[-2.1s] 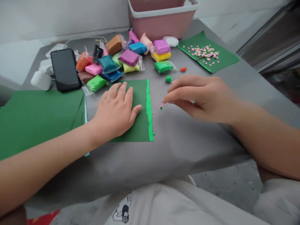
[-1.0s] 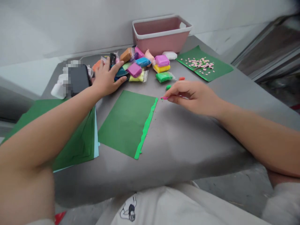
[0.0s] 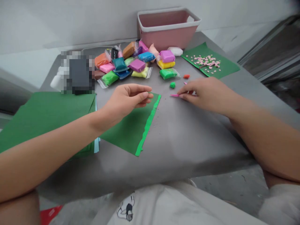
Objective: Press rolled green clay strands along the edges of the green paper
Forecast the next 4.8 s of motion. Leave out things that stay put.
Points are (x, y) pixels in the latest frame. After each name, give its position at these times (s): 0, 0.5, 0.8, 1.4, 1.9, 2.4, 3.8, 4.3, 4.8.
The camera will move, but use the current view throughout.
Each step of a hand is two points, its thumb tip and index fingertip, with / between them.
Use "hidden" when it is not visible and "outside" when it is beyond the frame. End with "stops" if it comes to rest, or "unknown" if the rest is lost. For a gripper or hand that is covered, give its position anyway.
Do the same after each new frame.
left hand: (153, 94)/(152, 91) (178, 107)/(169, 98) (140, 104)/(147, 95) (134, 117)/(141, 109) (137, 120)/(142, 110) (142, 126)/(142, 110) (148, 113)/(156, 105) stops
right hand: (173, 96)/(176, 98) (160, 108)/(157, 109) (154, 129)/(149, 132) (138, 150)/(142, 151) (150, 146)/(148, 156) (166, 84)/(172, 80) (159, 107)/(163, 108) (158, 111)/(163, 110) (179, 76)/(175, 75)

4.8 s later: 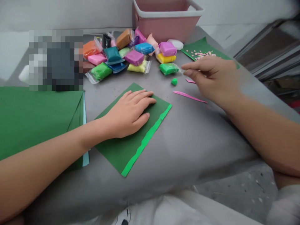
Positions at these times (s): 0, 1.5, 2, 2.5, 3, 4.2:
small green clay ball: (174, 82) hidden hidden hidden (143, 100) hidden
short green clay strand: hidden hidden hidden (176, 92) (169, 101) (171, 104)
left hand: (147, 112)/(154, 103) (189, 100)/(169, 108) (173, 97)/(166, 106) (164, 91)/(148, 88) (154, 85)/(151, 95) (149, 71)/(144, 92)
right hand: (182, 71)/(177, 70) (162, 102)/(161, 107) (170, 89)/(165, 91) (167, 92)/(167, 94) (161, 106)/(164, 101) (160, 108)/(164, 106)

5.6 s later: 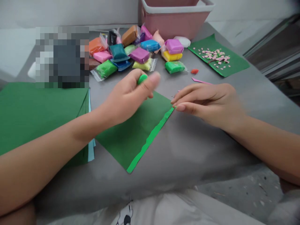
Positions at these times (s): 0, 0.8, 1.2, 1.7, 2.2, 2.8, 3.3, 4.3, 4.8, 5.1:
small green clay ball: (142, 79) (149, 102) (149, 102) (148, 102) (155, 100) (155, 101) (157, 101) (163, 102) hidden hidden
thin green clay strand: hidden hidden hidden hidden hidden hidden hidden (178, 95) (169, 101) (171, 102)
left hand: (168, 72)/(145, 89) (157, 124)/(150, 103) (158, 124)/(151, 106) (158, 125)/(152, 105) (155, 125)/(157, 106) (156, 125)/(154, 110) (167, 97)/(164, 105) (169, 101)/(173, 102) (200, 108)/(176, 111) (204, 107)/(178, 116)
right hand: (168, 108)/(170, 111) (168, 117)/(166, 109) (167, 118)/(168, 116) (167, 118)/(167, 118) (168, 116)/(166, 118) (166, 110)/(172, 111) (172, 94)/(168, 94) (183, 91)/(174, 96) (170, 108)/(164, 112) (171, 110)/(166, 111)

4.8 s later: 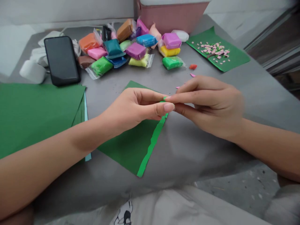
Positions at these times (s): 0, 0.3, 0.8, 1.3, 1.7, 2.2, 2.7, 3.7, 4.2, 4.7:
thin green clay strand: (165, 98) (167, 100) (181, 87) (199, 71) hidden hidden hidden hidden hidden (171, 100)
left hand: (197, 104)/(174, 109) (200, 104)/(175, 114) (195, 111)/(166, 124) (157, 84)/(161, 77) (159, 76)/(163, 76) (162, 76)/(162, 72) unknown
right hand: (167, 105)/(161, 109) (168, 108)/(163, 109) (166, 113)/(167, 117) (197, 65)/(190, 70) (179, 83)/(183, 83) (187, 72)/(183, 84) (174, 86)/(176, 86) (173, 84)/(181, 94) (171, 87)/(180, 92) (167, 102)/(166, 100)

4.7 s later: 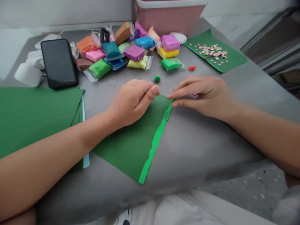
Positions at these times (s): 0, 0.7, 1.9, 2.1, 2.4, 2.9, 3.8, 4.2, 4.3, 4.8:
pink plastic clay knife: (195, 96) (195, 96) (195, 96) (195, 96) (195, 96) (192, 93) (189, 91) (189, 96) (189, 102) (185, 95)
left hand: (159, 87)/(156, 98) (159, 87)/(155, 99) (159, 110)/(171, 105) (160, 111)/(170, 107) (158, 110)/(171, 104) (160, 110)/(168, 104) (160, 109)/(169, 101) (159, 110)/(169, 103) (160, 110)/(168, 101) (162, 114)/(172, 98)
right hand: (167, 104)/(167, 102) (170, 101)/(167, 102) (171, 101)/(163, 91) (174, 97)/(161, 91) (177, 96)/(163, 90) (170, 99)/(165, 101) (183, 92)/(188, 90) (189, 86)/(189, 87) (186, 88)/(186, 90) (187, 94)/(190, 101)

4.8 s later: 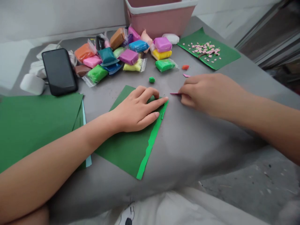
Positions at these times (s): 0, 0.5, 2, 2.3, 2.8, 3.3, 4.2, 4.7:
green paper sheet with clay border: (131, 133) (131, 133) (142, 137) stops
pink plastic clay knife: (180, 94) (177, 95) (170, 88) (166, 92) (165, 90) (165, 94) (168, 94) (164, 93)
left hand: (157, 113)/(167, 98) (156, 112)/(165, 101) (145, 106)/(150, 93) (150, 104)/(151, 96) (153, 106)/(152, 98) (152, 107)/(153, 98) stops
right hand: (182, 94)/(185, 100) (177, 95)/(168, 97) (175, 88)/(167, 91) (170, 91)/(162, 93) (171, 91)/(163, 93) (170, 94)/(163, 98) stops

